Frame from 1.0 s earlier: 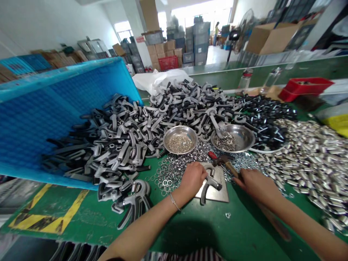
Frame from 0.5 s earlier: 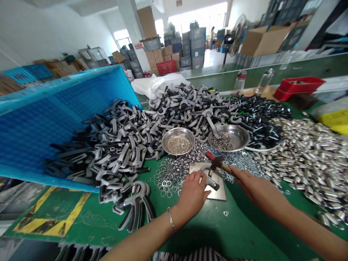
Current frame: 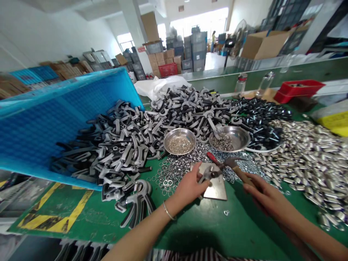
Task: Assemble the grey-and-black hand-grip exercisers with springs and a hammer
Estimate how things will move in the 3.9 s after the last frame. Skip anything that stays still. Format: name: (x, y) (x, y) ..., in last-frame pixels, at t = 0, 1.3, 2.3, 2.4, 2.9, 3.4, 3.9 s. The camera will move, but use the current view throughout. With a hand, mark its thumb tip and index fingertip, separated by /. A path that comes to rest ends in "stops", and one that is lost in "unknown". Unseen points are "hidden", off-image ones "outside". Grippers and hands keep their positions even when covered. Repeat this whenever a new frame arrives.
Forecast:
wooden-handled claw hammer: (247, 181) (257, 190) stops
small red-handled tool: (213, 158) (210, 160) hidden hidden hidden (221, 165) (221, 165)
grey-and-black hand-grip exerciser: (208, 176) (204, 184) (205, 182) stops
left hand: (208, 183)/(203, 164) (201, 184)/(198, 175) (177, 144)/(176, 144) unknown
right hand: (245, 184)/(241, 174) (206, 159)/(208, 162) (188, 148)/(190, 148) (182, 147)/(182, 144) (179, 143)/(180, 141) (220, 181)/(221, 184) (211, 175)/(211, 179)

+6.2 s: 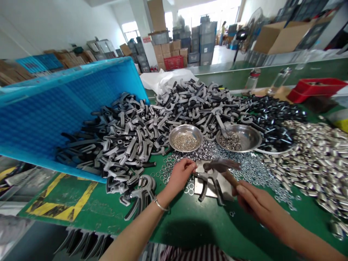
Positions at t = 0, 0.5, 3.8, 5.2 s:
wooden-handled claw hammer: (235, 184) (251, 186) (269, 200) (269, 200)
grey-and-black hand-grip exerciser: (209, 183) (211, 181) (169, 186) (169, 186)
grey-and-black grip handle with spring mount: hidden hidden (224, 180) (201, 215)
left hand: (196, 165)/(196, 166) (208, 163)/(208, 165) (222, 179)/(223, 178) (213, 217)/(210, 204)
right hand: (233, 187)/(236, 200) (252, 185)/(246, 198) (265, 158)/(266, 156) (219, 212)/(218, 214)

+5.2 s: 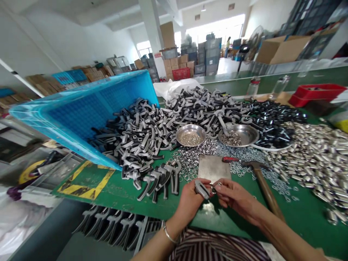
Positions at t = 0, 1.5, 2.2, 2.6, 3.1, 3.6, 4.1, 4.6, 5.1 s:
grey-and-black grip handle with spring mount: (202, 191) (191, 193) (198, 168) (205, 171) (210, 163) (211, 164) (208, 168) (211, 171) (209, 173)
black-knobbed adjusting screw: hidden hidden hidden hidden hidden (253, 159) (224, 171) (219, 173) (215, 175)
left hand: (212, 191)/(210, 183) (190, 178)/(193, 182) (198, 161)/(200, 161) (204, 162)/(206, 165) (210, 154)/(210, 162) (209, 153)/(212, 160) (206, 157)/(208, 164) (210, 161)/(212, 167) (212, 169)/(211, 172)
right hand: (217, 186)/(216, 190) (194, 170)/(196, 171) (204, 164)/(203, 169) (208, 176)/(204, 171) (262, 138)/(265, 137) (258, 160)/(258, 156) (231, 174)/(230, 171) (221, 179)/(219, 173) (216, 168)/(215, 190)

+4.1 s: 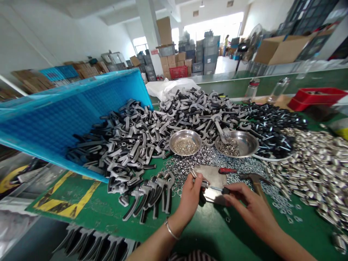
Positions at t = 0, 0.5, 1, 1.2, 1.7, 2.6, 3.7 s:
grey-and-black grip handle with spring mount: (202, 187) (206, 192) (204, 194) (199, 193) (204, 197) (202, 199) (212, 185)
black-knobbed adjusting screw: (221, 191) (215, 195) (211, 197) (207, 195) (209, 199) (206, 201) (217, 180)
left hand: (200, 175)/(202, 181) (205, 180)/(206, 186) (207, 190)/(206, 192) (197, 183)/(199, 187) (205, 193)/(206, 193) (202, 192)/(205, 194) (216, 185)/(214, 185)
right hand: (228, 196)/(228, 191) (217, 203)/(215, 195) (211, 188)/(210, 216) (204, 204)/(209, 203) (208, 193)/(207, 218) (207, 195)/(208, 211) unknown

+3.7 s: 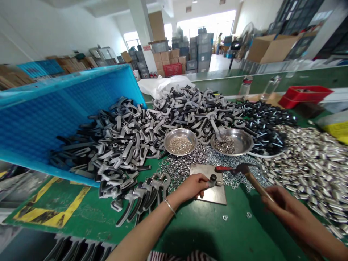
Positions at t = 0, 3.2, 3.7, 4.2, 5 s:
wooden-handled claw hammer: hidden (259, 209) (257, 202) (255, 195) (246, 201)
black-knobbed adjusting screw: (213, 178) (209, 189) (208, 189) hidden hidden
left hand: (212, 184)/(210, 184) (225, 144)/(225, 144) (203, 173)/(203, 174) (212, 185)/(205, 170) (226, 211)/(208, 173)

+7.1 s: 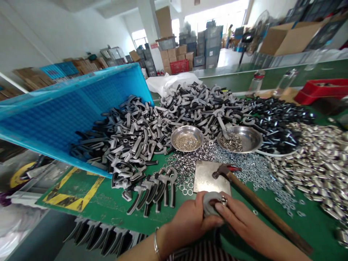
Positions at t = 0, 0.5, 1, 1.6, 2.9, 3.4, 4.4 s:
wooden-handled claw hammer: (253, 199) (253, 199) (253, 199) (253, 199) (253, 199) (253, 199) (269, 180)
grey-and-black grip handle with spring mount: (220, 207) (210, 194) (216, 185) hidden (217, 186) (217, 186) (221, 188)
grey-and-black grip handle with hooked head: (209, 203) (201, 183) (205, 176) hidden (207, 170) (208, 169) (215, 174)
left hand: (220, 217)/(210, 199) (215, 189)/(208, 177) (219, 162)/(212, 161) (229, 139)/(231, 142) (211, 170)/(212, 172) (214, 170)/(213, 173) (214, 184)/(219, 179)
right hand: (218, 205)/(213, 204) (223, 180)/(221, 173) (256, 166)/(252, 158) (233, 142)/(234, 137) (223, 163)/(224, 167) (223, 166)/(223, 169) (268, 189)/(270, 186)

